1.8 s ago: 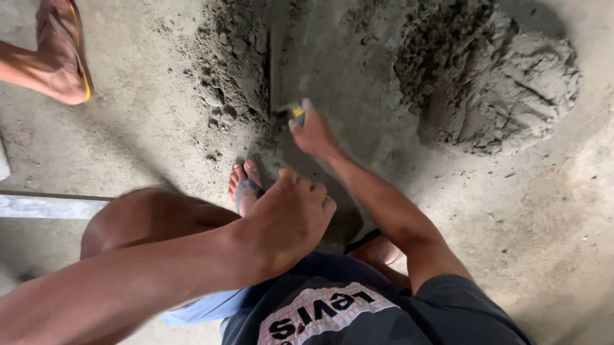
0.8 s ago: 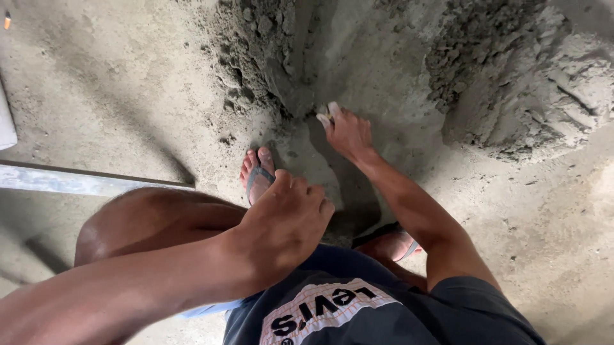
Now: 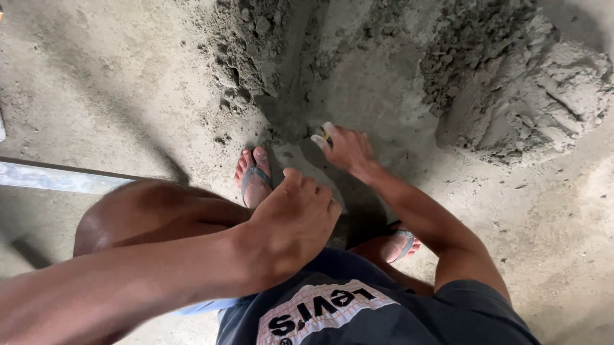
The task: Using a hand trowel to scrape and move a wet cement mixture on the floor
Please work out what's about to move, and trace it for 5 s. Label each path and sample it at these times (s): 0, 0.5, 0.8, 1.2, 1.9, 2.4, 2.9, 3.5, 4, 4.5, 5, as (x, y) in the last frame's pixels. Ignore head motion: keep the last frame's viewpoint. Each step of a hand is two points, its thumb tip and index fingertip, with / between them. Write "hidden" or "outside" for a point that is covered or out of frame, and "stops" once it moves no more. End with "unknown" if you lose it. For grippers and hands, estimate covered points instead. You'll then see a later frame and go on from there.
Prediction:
hand trowel with yellow and black handle: (291, 117) (304, 53) outside (287, 105) outside (294, 82) (300, 36) (293, 102) (293, 76) (320, 33) (289, 99)
left hand: (321, 220)/(321, 217) (307, 225)/(312, 217) (314, 224)/(316, 214) (315, 219)/(318, 214) (315, 221)/(316, 218) (315, 213)/(317, 205) (314, 205)/(312, 201) (323, 207)/(323, 205) (314, 195)/(313, 194) (323, 215)/(322, 214) (312, 210)/(314, 204)
right hand: (318, 140)/(327, 128) (318, 71)/(330, 63) (354, 22)/(371, 14) (311, 127)/(320, 110) (364, 8)/outside (310, 105)/(321, 96) (315, 61)/(326, 51) (314, 119)/(323, 110) (310, 99)/(320, 90) (333, 59)/(332, 57) (309, 119)/(318, 109)

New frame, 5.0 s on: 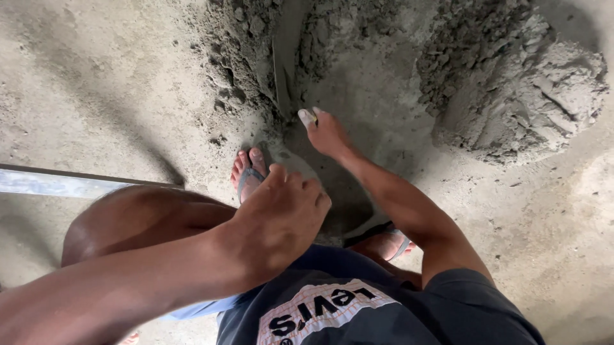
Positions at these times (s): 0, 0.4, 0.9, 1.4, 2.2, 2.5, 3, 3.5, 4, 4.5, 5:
hand trowel with yellow and black handle: (285, 99) (293, 53) (322, 51) (289, 100) (302, 36) (302, 65) (317, 80) (374, 28) (420, 19) (360, 37) outside
left hand: (309, 215)/(311, 210) (305, 211)/(303, 208) (317, 222)/(320, 215) (310, 217)/(310, 213) (318, 225)/(320, 219) (312, 233)/(319, 221) (316, 221)/(314, 216) (323, 221)/(325, 215) (341, 225)/(337, 217) (356, 225)/(354, 214) (364, 217)/(359, 215)
right hand: (305, 120)/(314, 109) (308, 79)/(317, 68) (341, 72)/(339, 69) (306, 117)/(305, 112) (317, 42)/(318, 64) (323, 90)/(314, 94) (340, 80)/(343, 83) (399, 49)/(399, 52) (449, 31)/(448, 36) (386, 46)/(379, 42) outside

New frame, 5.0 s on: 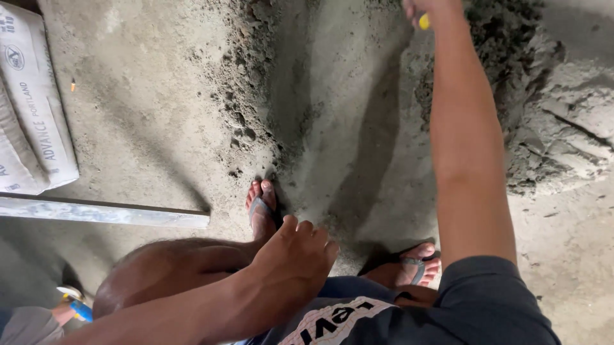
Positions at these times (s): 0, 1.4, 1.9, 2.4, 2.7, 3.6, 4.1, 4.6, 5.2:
hand trowel with yellow and black handle: (420, 17) (467, 35) outside (458, 9) (389, 38) outside outside outside (337, 96)
left hand: (322, 259)/(320, 257) (319, 278)/(319, 264) (313, 281)/(304, 262) (325, 264)/(320, 243) (330, 271)/(330, 246) (322, 279)/(318, 264) (321, 286)/(317, 261) (293, 280)/(296, 276) (281, 275)/(286, 267)
right hand: (397, 10)/(392, 18) (522, 32)/(535, 45) outside outside (429, 41)/(437, 40) outside outside (417, 15)/outside (356, 124)/(367, 118)

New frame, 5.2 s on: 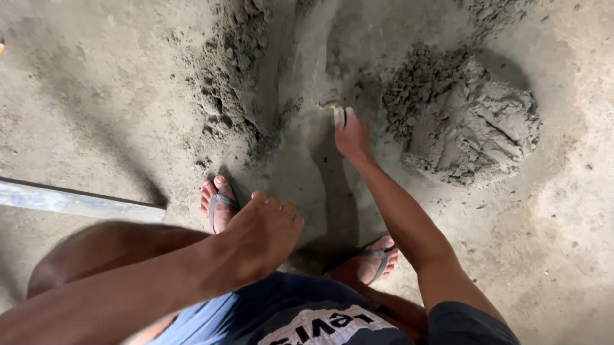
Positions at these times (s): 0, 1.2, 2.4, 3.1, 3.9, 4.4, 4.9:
hand trowel with yellow and black handle: (321, 91) (268, 158) (268, 112) (263, 117) (268, 121) (270, 120) (283, 91)
left hand: (280, 239)/(286, 231) (254, 235)/(267, 219) (277, 220)/(265, 215) (272, 222)/(272, 219) (272, 221)/(275, 219) (275, 218)/(275, 218) (274, 224)/(274, 223)
right hand: (338, 117)/(346, 115) (295, 173)/(301, 158) (285, 134)/(297, 121) (282, 139)/(293, 125) (283, 141)/(295, 133) (290, 141)/(292, 140) (297, 108)/(296, 115)

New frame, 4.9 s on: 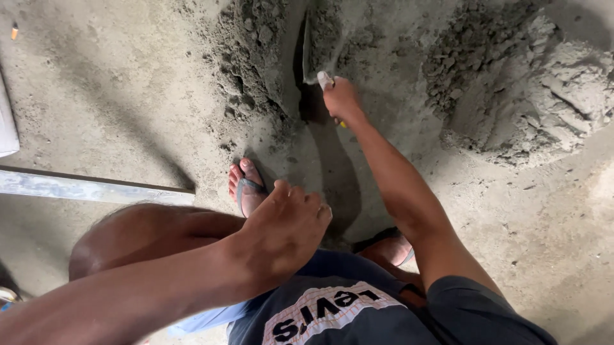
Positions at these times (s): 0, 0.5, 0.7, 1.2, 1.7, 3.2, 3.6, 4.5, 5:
hand trowel with yellow and black handle: (311, 65) (294, 94) (293, 77) (293, 120) (299, 83) (293, 110) (295, 65) (309, 64) (296, 112)
left hand: (312, 225)/(312, 222) (304, 219)/(305, 216) (308, 224)/(314, 210) (310, 224)/(313, 207) (307, 227)/(305, 216) (317, 219)/(308, 203) (305, 229)/(314, 216) (312, 226)/(319, 218) (304, 225)/(313, 213)
right hand: (327, 84)/(325, 91) (313, 122)/(323, 108) (312, 103)/(322, 96) (320, 140)/(327, 136) (315, 109)/(323, 102) (314, 139)/(321, 130) (312, 90)/(322, 83) (324, 87)/(326, 92) (312, 140)/(318, 136)

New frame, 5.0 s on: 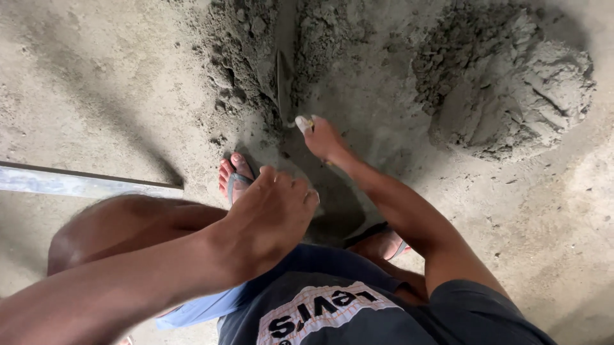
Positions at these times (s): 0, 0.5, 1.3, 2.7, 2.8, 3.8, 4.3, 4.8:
hand trowel with yellow and black handle: (286, 103) (304, 59) (301, 59) (287, 115) (286, 110) (283, 100) (291, 61) (282, 97)
left hand: (296, 213)/(305, 201) (313, 217)/(317, 206) (308, 215)/(309, 202) (313, 210)/(313, 208) (310, 215)/(312, 207) (302, 211)/(304, 210) (291, 224)/(301, 211) (287, 209)/(289, 208)
right hand: (303, 132)/(309, 128) (321, 85)/(320, 85) (318, 81)/(313, 88) (306, 131)/(314, 128) (302, 133)/(311, 123) (304, 122)/(312, 109) (304, 79)/(309, 80) (301, 120)/(312, 101)

